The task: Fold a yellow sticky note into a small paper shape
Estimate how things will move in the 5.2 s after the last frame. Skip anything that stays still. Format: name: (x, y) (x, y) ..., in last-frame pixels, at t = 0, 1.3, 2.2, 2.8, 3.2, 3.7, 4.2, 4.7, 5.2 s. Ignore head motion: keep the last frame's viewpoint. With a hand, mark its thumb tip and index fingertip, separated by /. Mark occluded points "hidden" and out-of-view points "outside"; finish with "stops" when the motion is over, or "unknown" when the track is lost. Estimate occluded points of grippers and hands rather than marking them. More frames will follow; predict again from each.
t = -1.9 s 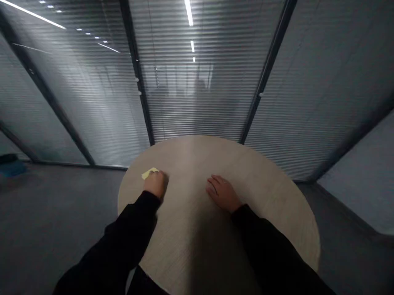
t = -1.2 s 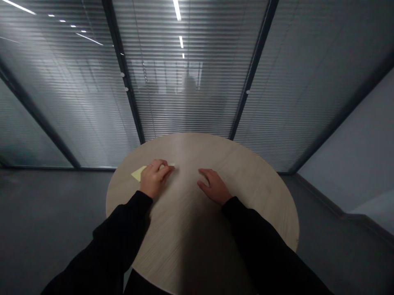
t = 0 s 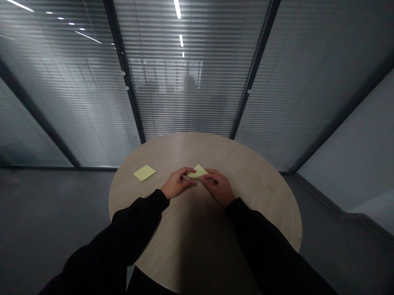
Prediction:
single yellow sticky note: (198, 172) (199, 180) (201, 180) (201, 179) (201, 178) (199, 178) stops
left hand: (196, 182)/(195, 172) (199, 181)/(200, 175) (200, 177)/(199, 170) (198, 174)/(198, 171) (197, 173)/(195, 169) (192, 168)/(191, 165) (190, 166)/(191, 166) (196, 172)/(198, 174) (199, 175)/(199, 180)

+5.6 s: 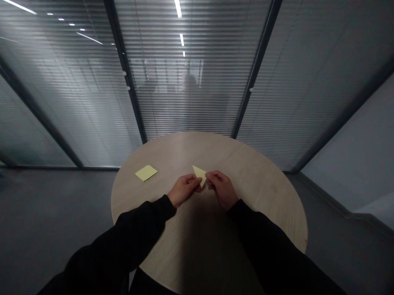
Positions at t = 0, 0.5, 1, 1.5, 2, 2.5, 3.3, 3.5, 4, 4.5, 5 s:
left hand: (203, 179)/(201, 184) (205, 181)/(202, 183) (206, 185)/(202, 182) (202, 176)/(200, 180) (196, 169)/(196, 175) (194, 167)/(195, 173) (194, 167)/(195, 171) (194, 167)/(195, 171) (194, 167)/(194, 170) (192, 166)/(194, 169) (194, 169)/(192, 164)
right hand: (206, 173)/(207, 178) (207, 173)/(207, 177) (207, 172)/(208, 176) (205, 174)/(205, 176) (202, 173)/(203, 177) (200, 176)/(202, 180) (199, 178)/(201, 182) (199, 179)/(201, 183) (197, 180)/(199, 184) (197, 180)/(197, 184) (200, 177)/(202, 182)

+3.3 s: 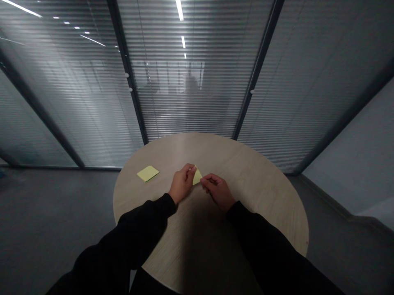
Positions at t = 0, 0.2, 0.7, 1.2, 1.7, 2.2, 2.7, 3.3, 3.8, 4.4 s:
single yellow sticky note: (196, 176) (196, 178) (195, 178) (195, 178) (200, 175) (201, 175) (201, 175) (204, 177) (202, 176) (204, 183)
left hand: (196, 169)/(196, 172) (196, 168)/(196, 172) (195, 168)/(196, 171) (193, 167)/(195, 170) (195, 170)/(193, 165) (199, 173)/(199, 173) (197, 172)/(194, 168) (202, 182)/(199, 180) (203, 179)/(199, 169) (205, 181)/(204, 176)
right hand: (200, 179)/(202, 183) (200, 180)/(202, 184) (198, 181)/(200, 185) (198, 181)/(199, 185) (202, 178)/(203, 183) (203, 178)/(206, 182) (210, 177)/(206, 175) (209, 181)/(207, 178) (206, 180)/(208, 177) (205, 178)/(205, 182)

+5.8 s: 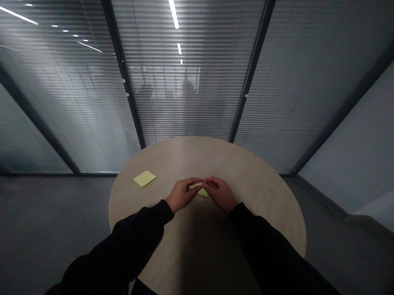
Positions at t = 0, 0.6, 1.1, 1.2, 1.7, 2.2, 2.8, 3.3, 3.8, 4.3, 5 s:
single yellow sticky note: (201, 189) (199, 185) (198, 185) (198, 185) (199, 183) (198, 181) stops
left hand: (203, 187)/(203, 181) (197, 179)/(196, 175) (195, 177)/(193, 174) (195, 176)/(194, 172) (197, 178)/(200, 181) (201, 180)/(199, 186) (202, 184)/(202, 185) (203, 186)/(202, 185) (203, 186)/(202, 187) (200, 182)/(199, 189) (196, 174)/(196, 184)
right hand: (202, 184)/(203, 184) (204, 181)/(205, 184) (203, 182)/(204, 184) (203, 181)/(204, 184) (203, 180)/(204, 184) (204, 180)/(204, 184) (205, 179)/(205, 183) (206, 178)/(206, 182) (207, 178)/(207, 181) (206, 178)/(206, 182) (202, 179)/(203, 183)

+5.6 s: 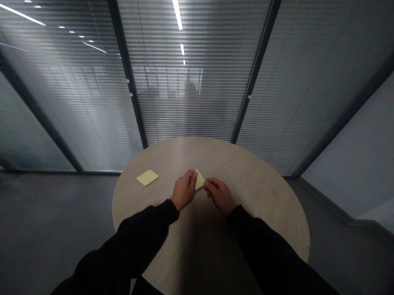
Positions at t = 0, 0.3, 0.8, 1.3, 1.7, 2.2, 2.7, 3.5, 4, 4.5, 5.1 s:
left hand: (196, 174)/(197, 178) (195, 172)/(196, 176) (194, 171)/(196, 175) (193, 171)/(195, 174) (196, 173)/(197, 176) (198, 177)/(197, 183) (199, 180)/(195, 189) (196, 179)/(195, 189) (199, 180)/(199, 181) (198, 178)/(196, 182) (202, 187)/(199, 174)

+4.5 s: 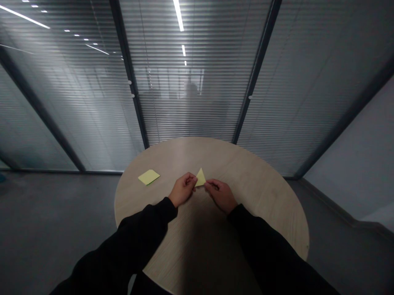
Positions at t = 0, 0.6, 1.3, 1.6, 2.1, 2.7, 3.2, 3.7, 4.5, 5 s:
left hand: (198, 178)/(196, 182) (202, 187)/(200, 174) (198, 178)/(197, 173) (197, 177)/(197, 180) (195, 174)/(196, 179) (200, 180)/(198, 179) (203, 185)/(200, 180) (203, 185)/(202, 182) (207, 187)/(204, 186) (206, 187)/(204, 185)
right hand: (205, 183)/(203, 186) (204, 183)/(204, 186) (205, 184)/(207, 188) (207, 182)/(209, 183) (210, 187)/(204, 181) (207, 187)/(204, 184) (206, 185)/(206, 184) (211, 182)/(212, 181) (209, 182)/(212, 174) (209, 181)/(212, 175)

